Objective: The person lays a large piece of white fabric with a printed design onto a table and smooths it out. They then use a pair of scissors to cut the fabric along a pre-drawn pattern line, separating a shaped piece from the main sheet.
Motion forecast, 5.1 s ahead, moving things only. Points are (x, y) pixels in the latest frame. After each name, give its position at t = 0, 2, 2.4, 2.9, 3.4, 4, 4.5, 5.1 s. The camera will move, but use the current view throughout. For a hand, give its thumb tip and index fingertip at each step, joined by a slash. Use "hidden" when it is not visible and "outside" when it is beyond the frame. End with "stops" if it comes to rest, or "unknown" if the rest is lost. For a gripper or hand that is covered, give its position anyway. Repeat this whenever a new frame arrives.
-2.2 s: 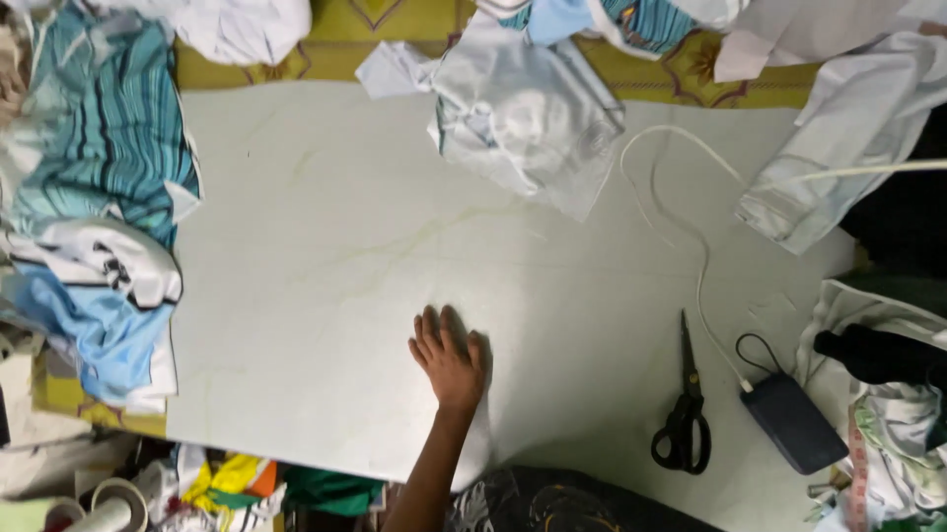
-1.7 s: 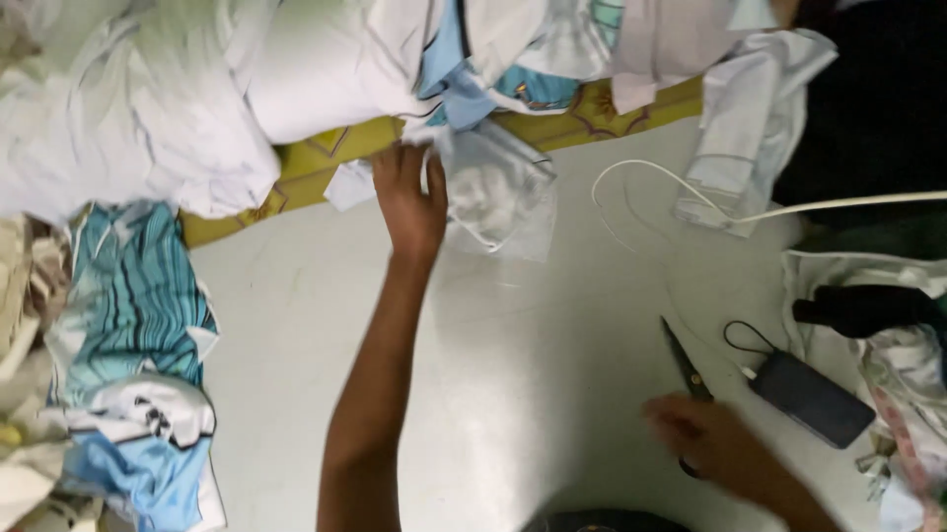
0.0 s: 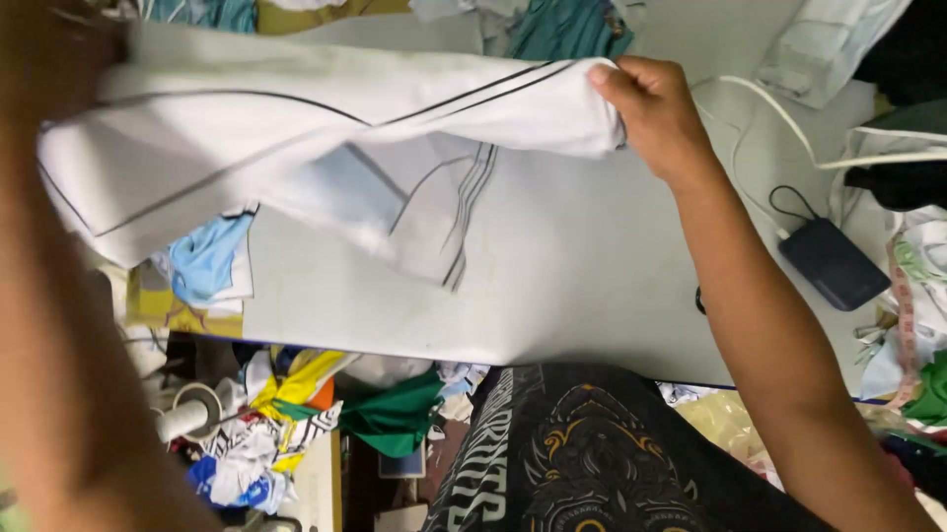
white and teal printed jersey fabric: (348, 133) (427, 216) (445, 217) (465, 236) (472, 253) (461, 216) (462, 223) (470, 219)
black scissors: (700, 300) (700, 300) (700, 300) (700, 300) (700, 300) (700, 300) (720, 228) (783, 263)
dark blue power bank with white cable: (833, 263) (833, 263) (833, 263) (833, 263) (833, 263) (833, 263) (833, 263) (823, 244)
left hand: (171, 60)/(126, 48) (157, 319)/(158, 302) (254, 323)/(260, 304) (255, 368)/(256, 351) (224, 403)/(224, 386) (236, 183)/(241, 173) (375, 244)/(353, 221) (375, 249)/(352, 225)

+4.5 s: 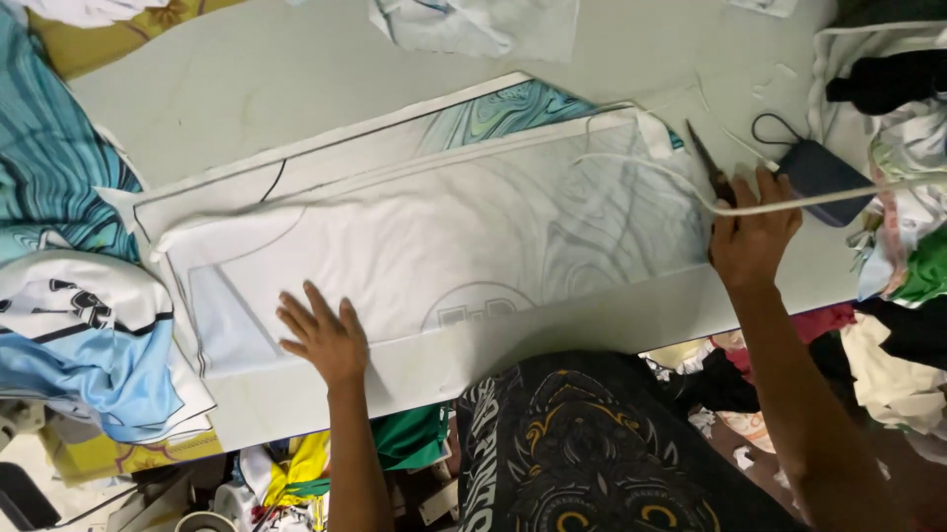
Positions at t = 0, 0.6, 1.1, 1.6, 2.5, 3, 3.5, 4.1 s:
white and teal printed jersey fabric: (429, 244) (436, 236) (436, 236) (436, 236) (447, 249) (479, 265) (475, 253) (461, 233)
black scissors: (718, 180) (794, 220) stops
dark blue power bank with white cable: (826, 182) (815, 165) (894, 124) outside stops
left hand: (341, 303)/(302, 285) (343, 309)/(303, 291) (341, 297)/(301, 284) (342, 307)/(297, 292) (341, 306)/(301, 298) (370, 303)/(328, 295) (264, 234)/(246, 206) (235, 227)/(220, 193)
right hand: (728, 202)/(733, 181) (791, 192)/(837, 148) unknown

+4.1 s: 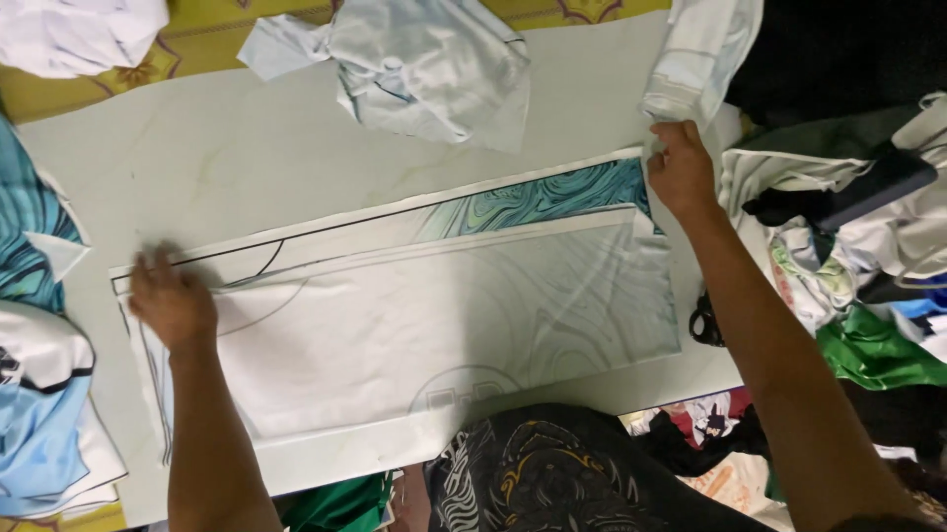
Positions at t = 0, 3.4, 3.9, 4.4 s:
white and teal printed jersey fabric: (407, 303) (441, 280) (439, 276) (412, 291)
left hand: (176, 282)/(164, 248) (130, 285)/(131, 277) (119, 287)/(120, 281) (129, 461)/(139, 456)

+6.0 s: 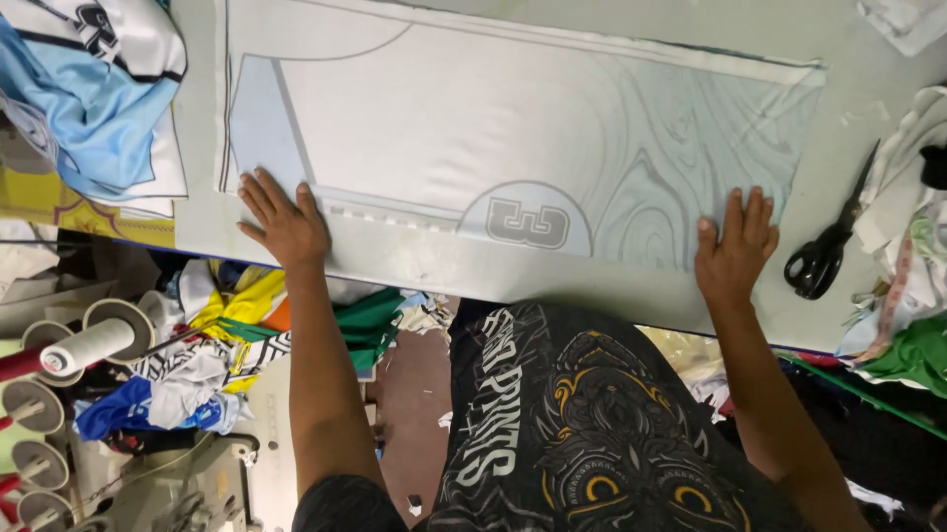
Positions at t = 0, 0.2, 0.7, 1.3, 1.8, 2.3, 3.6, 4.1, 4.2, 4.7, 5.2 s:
white and teal printed jersey fabric: (518, 140) (526, 147) (531, 146) (523, 149) (510, 157) (516, 150) (507, 144) (490, 145) (487, 146) stops
left hand: (301, 185)/(258, 170) (300, 187)/(256, 172) (303, 198)/(261, 178) (356, 240)/(356, 243) (447, 237)/(455, 248) (453, 236)/(460, 243) (454, 236)/(464, 248) (453, 235)/(458, 253) stops
right hand: (704, 219)/(738, 190) (707, 223)/(739, 194) (707, 233)/(739, 204) (718, 171)/(733, 158) (795, 88)/(801, 75) (806, 87)/(799, 87) (620, 80)/(618, 79) (460, 18)/(466, 16) (460, 14)/(468, 20) (455, 16)/(467, 22) (461, 6)/(471, 18)

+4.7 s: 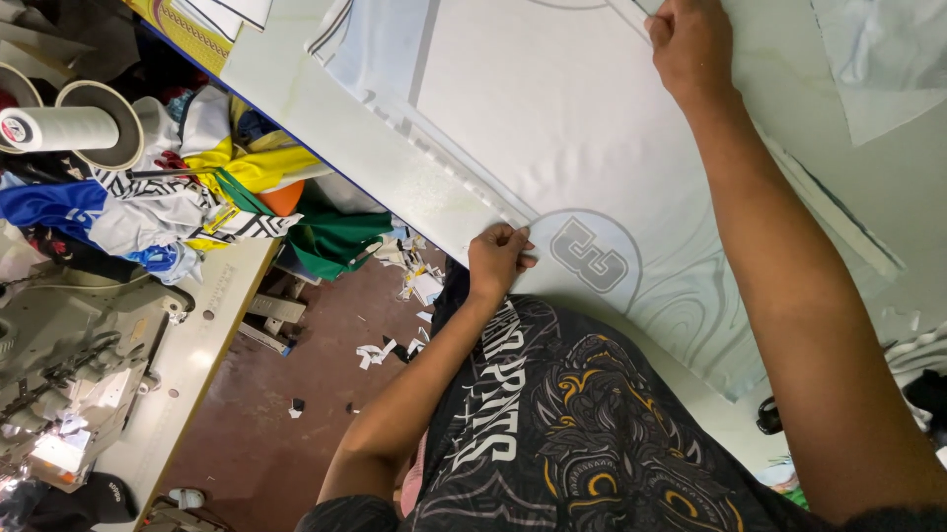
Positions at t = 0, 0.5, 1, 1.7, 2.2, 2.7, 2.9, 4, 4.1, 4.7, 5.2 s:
white and teal printed jersey fabric: (592, 163) (591, 161) (604, 165) (624, 167) (632, 167) (609, 167) (607, 159) (604, 151) stops
left hand: (525, 229)/(520, 249) (522, 228)/(518, 248) (423, 120)/(402, 78) (407, 62)/(379, 13) (413, 23)/outside outside outside (464, 92)/(433, 38) stops
right hand: (652, 18)/(661, 33) (663, 12)/(667, 31) (673, 149)/(698, 117) (795, 265)/(836, 254) (813, 270)/(847, 264) (832, 261)/(878, 257) (831, 258)/(877, 254) (888, 268)/(893, 259) (889, 270)/(890, 264) (891, 282)/(897, 277) (895, 276)/(907, 269)

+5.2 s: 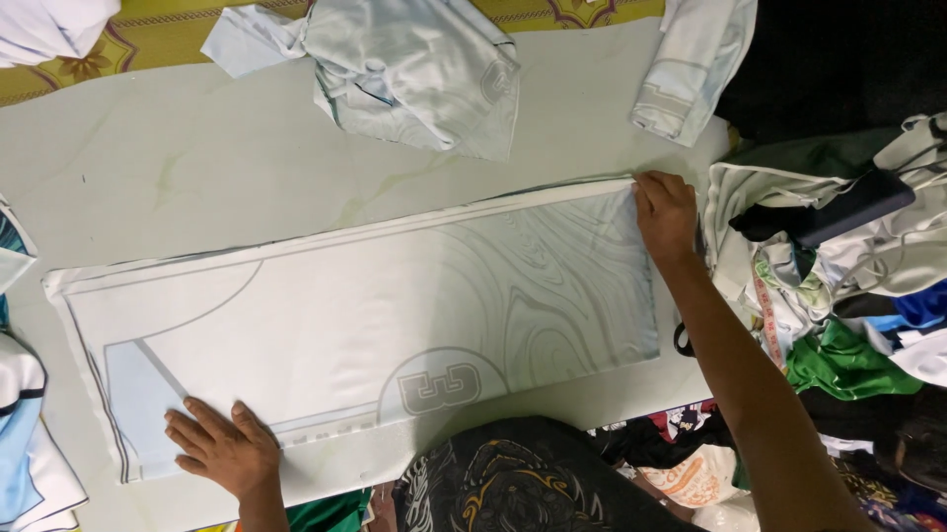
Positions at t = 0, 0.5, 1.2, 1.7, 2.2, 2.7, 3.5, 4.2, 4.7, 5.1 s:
white and teal printed jersey fabric: (377, 315) (379, 321) (379, 319) (389, 316) (427, 313) (452, 310) (471, 299) (471, 301) (433, 308) (413, 301)
black scissors: (682, 338) (682, 338) (682, 338) (713, 295) (712, 306) stops
left hand: (237, 407)/(184, 403) (238, 407)/(185, 404) (239, 406)/(186, 402) (257, 382)/(209, 374) (586, 198)/(604, 180) (618, 187)/(625, 179) (642, 188)/(649, 180) (642, 186)/(647, 170) (464, 244)/(465, 218) (438, 242)/(417, 210)
right hand: (638, 186)/(637, 176) (643, 209)/(633, 205) (641, 204)/(634, 198) (682, 305)/(680, 323) (654, 361)/(652, 369) (670, 361)/(664, 370) (668, 359)/(659, 365) (665, 359)/(655, 368) (624, 280)/(626, 261) (596, 232)/(610, 197)

